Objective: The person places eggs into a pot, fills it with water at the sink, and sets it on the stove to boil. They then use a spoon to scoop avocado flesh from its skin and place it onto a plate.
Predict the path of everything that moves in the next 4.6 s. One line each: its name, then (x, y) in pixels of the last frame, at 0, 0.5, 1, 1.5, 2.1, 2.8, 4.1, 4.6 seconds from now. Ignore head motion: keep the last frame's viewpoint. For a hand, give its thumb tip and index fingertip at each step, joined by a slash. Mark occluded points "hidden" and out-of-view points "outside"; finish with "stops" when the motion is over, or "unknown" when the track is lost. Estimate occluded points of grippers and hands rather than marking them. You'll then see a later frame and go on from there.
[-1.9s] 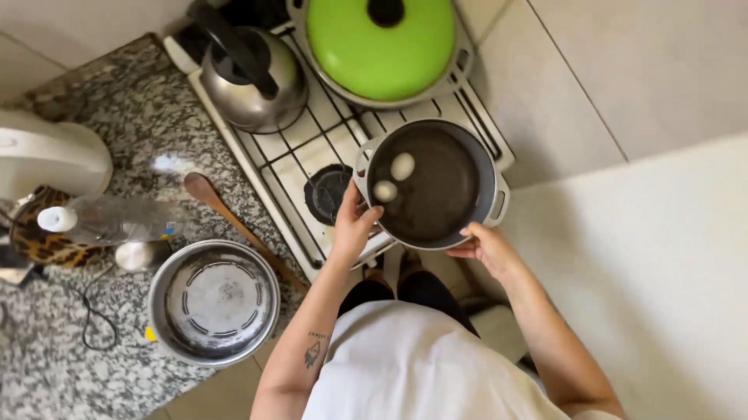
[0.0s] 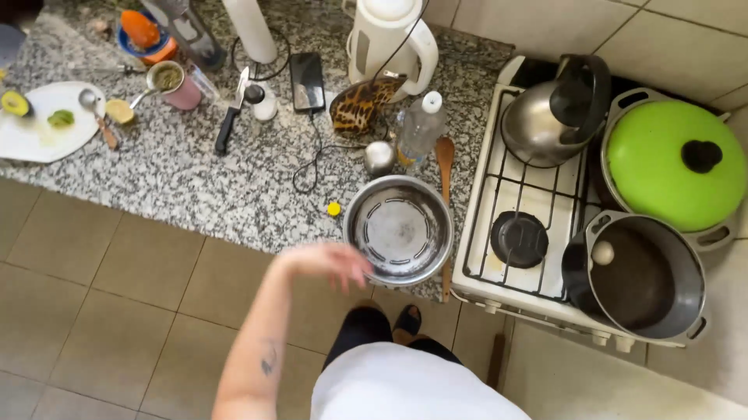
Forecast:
purple lighter: hidden outside outside (523, 378) (628, 230) hidden (661, 367) (697, 347)
left hand: (360, 273)/(368, 270) outside (309, 4)/outside (527, 412)/(537, 409) (517, 316)/(499, 316) (497, 311)/(515, 314) (489, 308)/(507, 314) (490, 307)/(505, 317)

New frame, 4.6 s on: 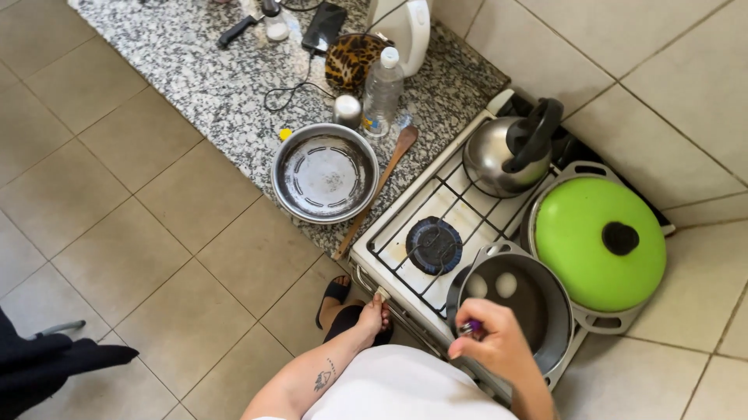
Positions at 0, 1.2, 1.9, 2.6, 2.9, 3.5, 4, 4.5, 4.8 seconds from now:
purple lighter: (471, 329) (663, 322) (641, 300) (635, 303) (643, 307) (631, 282) (623, 267) (647, 305) (667, 333)
right hand: (450, 353)/(465, 333) (737, 342)/(631, 261) (707, 321)/(644, 239) (675, 295)/(648, 248) (646, 298)/(623, 292) unknown

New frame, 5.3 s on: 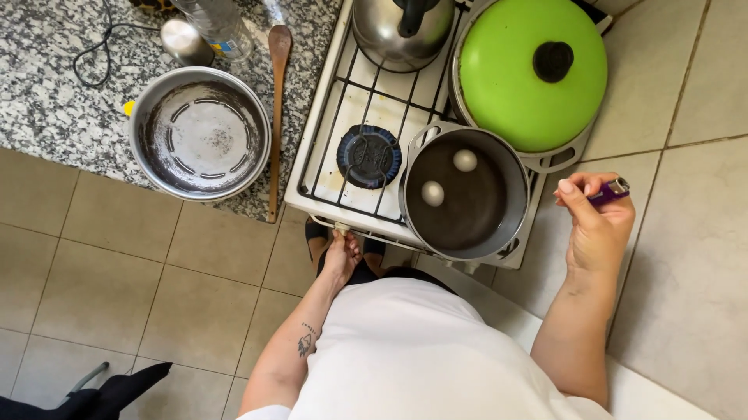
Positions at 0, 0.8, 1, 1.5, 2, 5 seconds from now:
gray two-handled pot with eggs: (465, 194) (465, 194) (465, 194) (465, 193) (444, 193) hidden
purple lighter: (608, 192) (582, 196) (570, 193) (536, 184) (523, 176) hidden
left hand: (334, 228)/(350, 237) (333, 230)/(351, 237) (333, 229)/(351, 236) (424, 221)/(399, 239) (390, 223)/(381, 233) outside
right hand: (563, 184)/(590, 194) (545, 187)/(567, 199) (538, 188)/(556, 196) (516, 182)/(529, 190) (500, 169)/(511, 182) outside

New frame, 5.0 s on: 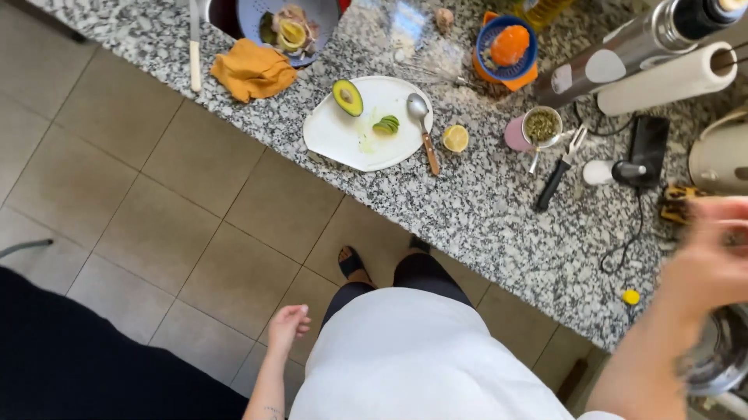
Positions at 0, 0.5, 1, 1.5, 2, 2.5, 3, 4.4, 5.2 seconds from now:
metal spoon with wooden handle: (425, 134) (425, 134) (425, 134) (425, 134) (427, 133) (432, 139) (305, 30) outside outside
avocado half: (347, 97) (347, 97) (347, 97) (347, 97) (347, 97) (348, 89) outside outside outside
left hand: (306, 307)/(307, 311) (319, 269)/(315, 266) (297, 306)/(296, 302) (194, 100)/(175, 88) (295, 76)/(296, 51) (348, 101)/(352, 77) outside outside outside
right hand: (667, 196)/(674, 215) (443, 222)/(433, 204) (287, 201)/(278, 197) (276, 209)/(281, 204) (430, 156)/(437, 145) (432, 150)/(436, 144) (284, 35)/(290, 9) outside outside

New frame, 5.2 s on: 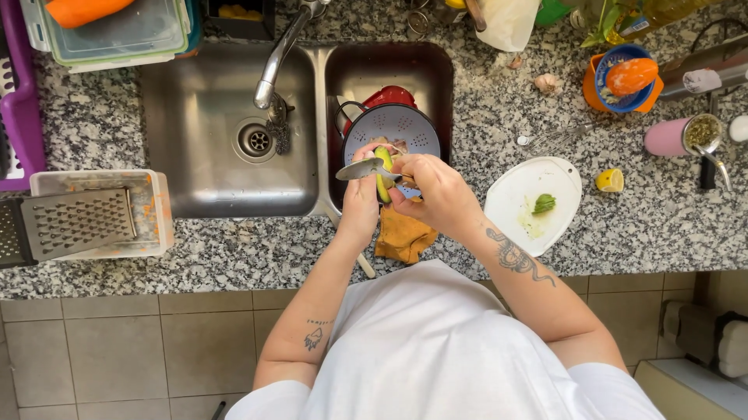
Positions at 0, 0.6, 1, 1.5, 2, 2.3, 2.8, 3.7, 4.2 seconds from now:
metal spoon with wooden handle: (389, 175) (392, 175) (394, 172) (391, 174) (387, 174) (385, 175) (385, 176) (437, 114) (438, 195)
left hand: (364, 154)/(384, 151) (363, 153)/(384, 151) (363, 153)/(384, 150) (363, 154)/(383, 150) (364, 153)/(385, 150) (365, 152)/(386, 152) (366, 154)/(386, 151) (354, 152)/(376, 147) (345, 166)/(374, 149)
right hand: (390, 186)/(403, 179) (390, 185)/(404, 180) (390, 184)/(404, 178) (392, 184)/(403, 179) (391, 184)/(402, 180) (390, 184)/(401, 182) (391, 184)/(400, 183) (422, 148)/(432, 132) (453, 214)/(441, 199)

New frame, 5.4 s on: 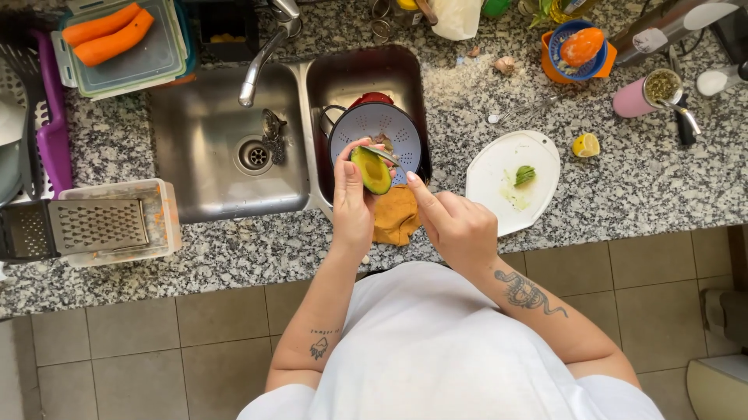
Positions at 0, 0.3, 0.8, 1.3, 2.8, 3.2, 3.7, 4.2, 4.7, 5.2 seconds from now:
metal spoon with wooden handle: (403, 169) (401, 165) (392, 145) (383, 152) (446, 185) (486, 207) (509, 206) (520, 209) stops
avocado half: (370, 170) (368, 164) (359, 145) (349, 142) (423, 159) (473, 178) (503, 179) (515, 177) (514, 185) (517, 183)
left hand: (346, 163)/(365, 143) (344, 156)/(364, 137) (332, 136)/(355, 118) (319, 133)/(345, 116) (394, 123)/(428, 143) (454, 140)/(480, 166) (495, 136)/(494, 166) (513, 149)/(489, 167) (517, 163)/(494, 172) (511, 171)/(502, 174)
right hand: (426, 199)/(407, 178) (422, 194)/(403, 171) (412, 175)/(395, 154) (398, 177)/(384, 158) (456, 194)/(447, 184) (492, 210)/(487, 203) (515, 214)/(510, 205) (526, 215)/(522, 208) stops

